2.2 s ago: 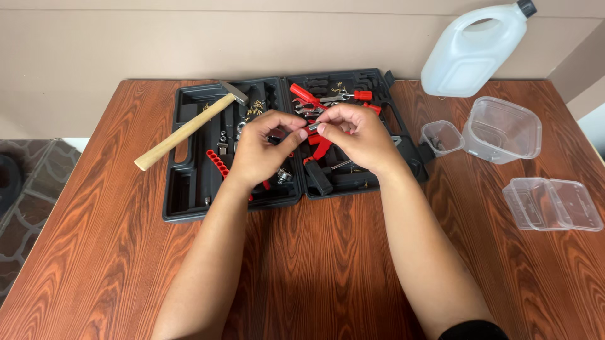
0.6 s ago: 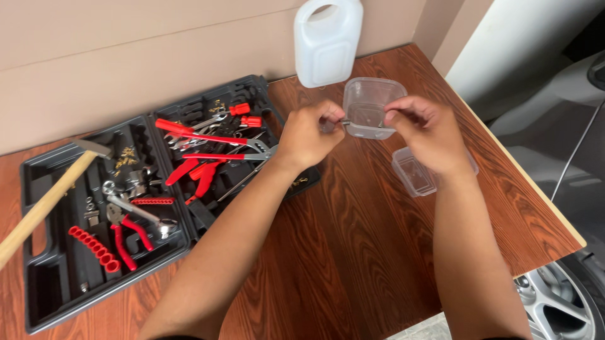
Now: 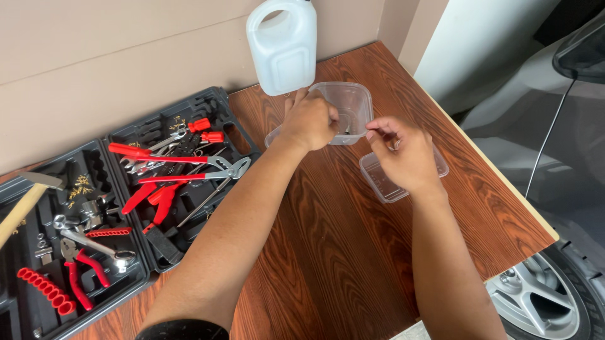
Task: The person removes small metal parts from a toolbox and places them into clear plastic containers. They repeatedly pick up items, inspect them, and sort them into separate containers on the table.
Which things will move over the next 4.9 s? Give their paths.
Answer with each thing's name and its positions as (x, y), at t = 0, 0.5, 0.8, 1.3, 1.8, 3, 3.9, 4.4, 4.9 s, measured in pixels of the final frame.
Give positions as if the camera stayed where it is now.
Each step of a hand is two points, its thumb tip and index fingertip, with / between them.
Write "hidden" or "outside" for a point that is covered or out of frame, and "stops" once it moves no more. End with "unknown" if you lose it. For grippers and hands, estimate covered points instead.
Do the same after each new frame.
black plastic toolbox: (123, 210) (123, 210) (123, 210) (123, 210) (123, 210) (123, 210) (123, 210) (123, 210) (140, 205)
large clear plastic container: (342, 112) (342, 112) (337, 110) (340, 112) (368, 120) stops
small clear plastic cup: (274, 138) (274, 138) (274, 138) (274, 138) (274, 138) (314, 146) (317, 152) stops
left hand: (333, 128)/(336, 125) (322, 119)/(323, 115) (300, 127)/(299, 116) (314, 136)/(311, 118) (344, 157)/(342, 140) (317, 167)/(305, 127) (201, 177)/(184, 152) outside outside
right hand: (370, 134)/(370, 126) (372, 137)/(372, 129) (372, 128)/(376, 117) (373, 120)/(377, 113) (405, 119)/(404, 112) (352, 136)/(353, 124) (283, 148)/(282, 136) (235, 144)/(234, 132) (234, 126)/(236, 109)

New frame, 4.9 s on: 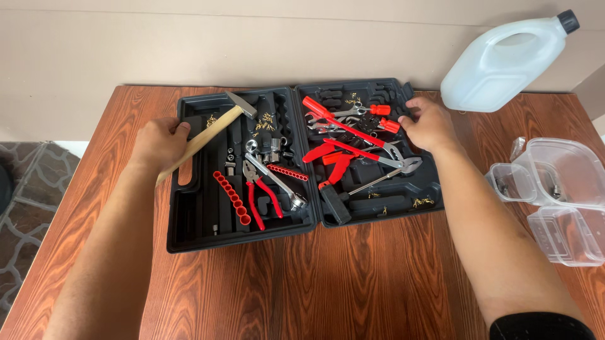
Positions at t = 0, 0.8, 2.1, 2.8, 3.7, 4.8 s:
black plastic toolbox: (304, 159) (323, 159) stops
small chrome socket: hidden hidden hidden hidden (343, 131) (352, 147)
left hand: (185, 124)/(181, 125) (214, 116)/(206, 123) (272, 118)/(274, 109) (252, 150)/(243, 143) (332, 139)/(336, 127) (343, 149)/(345, 148)
right hand: (402, 120)/(409, 105) (430, 133)/(434, 117) (378, 145)/(375, 134) (317, 172)/(315, 160) (351, 150)/(345, 141) (360, 156)/(363, 139)

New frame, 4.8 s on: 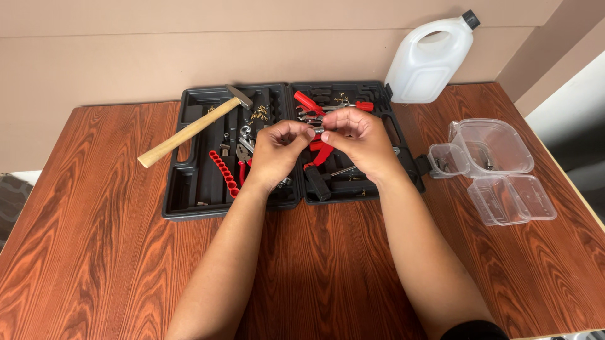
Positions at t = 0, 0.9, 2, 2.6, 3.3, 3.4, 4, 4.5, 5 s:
small chrome socket: (318, 129) (380, 133) hidden hidden hidden hidden hidden hidden hidden
small chrome socket: hidden hidden hidden hidden hidden hidden (273, 114) (294, 126) (297, 125)
left hand: (310, 132)/(313, 132) (323, 147)/(325, 137) (272, 130)/(275, 124) (219, 118)/(218, 112) (224, 136)/(224, 126) (224, 133)/(224, 130) (268, 117)/(270, 109) (289, 130)/(293, 119) (284, 123)/(285, 122)
right hand: (324, 136)/(326, 122) (385, 136)/(377, 131) (476, 148)/(476, 141) (343, 133)/(344, 127) (285, 145)/(285, 138) (284, 146)/(285, 140) (295, 128)/(293, 121) (301, 126)/(294, 126) (305, 128)/(303, 121)

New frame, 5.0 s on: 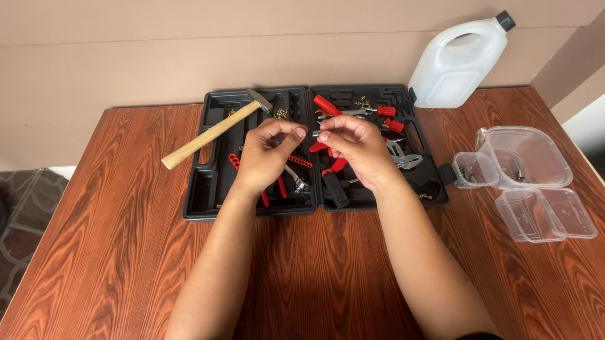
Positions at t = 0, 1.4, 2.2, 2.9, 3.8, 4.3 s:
small chrome socket: (317, 133) (313, 141) (323, 133) (410, 128) hidden hidden
left hand: (304, 132)/(305, 131) (306, 142)/(305, 141) (297, 129)/(306, 128) (298, 138)/(306, 138) (299, 146)/(302, 141) (248, 122)/(250, 119)
right hand: (325, 136)/(323, 129) (319, 143)/(316, 134) (328, 135)/(320, 130) (408, 135)/(411, 128) (501, 164)/(501, 158) (411, 130)/(414, 123)

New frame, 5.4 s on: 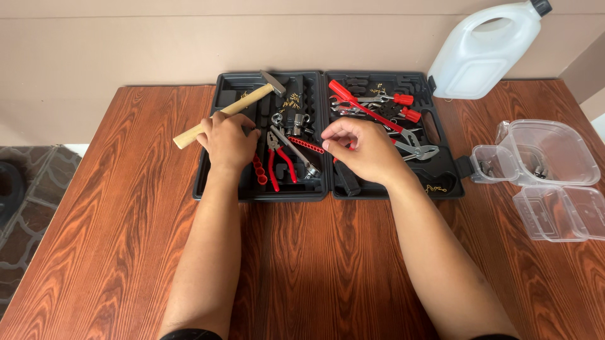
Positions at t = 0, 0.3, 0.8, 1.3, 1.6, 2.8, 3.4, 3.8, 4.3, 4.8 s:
small chrome socket: hidden (281, 112) (328, 126) (333, 127) (336, 125) (340, 128) (394, 128) (520, 145) hidden hidden
left hand: (258, 135)/(252, 128) (280, 119)/(277, 108) (322, 128)/(322, 123) (324, 126)/(324, 129) (329, 139)/(328, 120) (321, 130)/(321, 118) (323, 132)/(325, 126) (318, 132)/(319, 128) (309, 133)/(309, 128) (283, 110)/(285, 109)
right hand: (325, 146)/(324, 139) (326, 140)/(326, 133) (333, 142)/(336, 120) (338, 135)/(339, 126) (344, 126)/(340, 122) (344, 133)/(336, 125) (392, 138)/(397, 125) (524, 155)/(526, 142) (510, 173)/(511, 164) (501, 126)/(500, 120)

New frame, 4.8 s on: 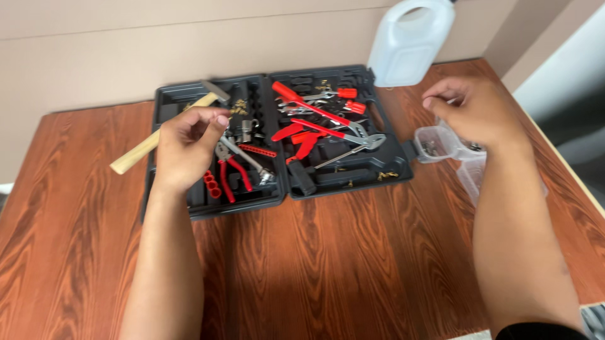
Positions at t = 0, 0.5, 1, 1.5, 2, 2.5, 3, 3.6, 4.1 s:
wide chrome socket: hidden (201, 152) hidden hidden hidden (249, 123) (266, 119) (266, 125) (270, 124)
left hand: (224, 117)/(227, 116) (194, 126)/(200, 119) (199, 152)/(208, 146) (208, 154)/(209, 150) (202, 143)/(199, 145) (239, 122)/(245, 122) (248, 118)/(252, 108) (263, 135)/(260, 120) (269, 136)/(263, 119)
right hand: (433, 106)/(432, 101) (294, 132)/(293, 128) (265, 149)/(264, 145) (265, 151)/(265, 147) (267, 149)/(266, 146) (264, 141)/(263, 116) (269, 128)/(269, 119) (273, 124)/(269, 129) (278, 122)/(274, 118)

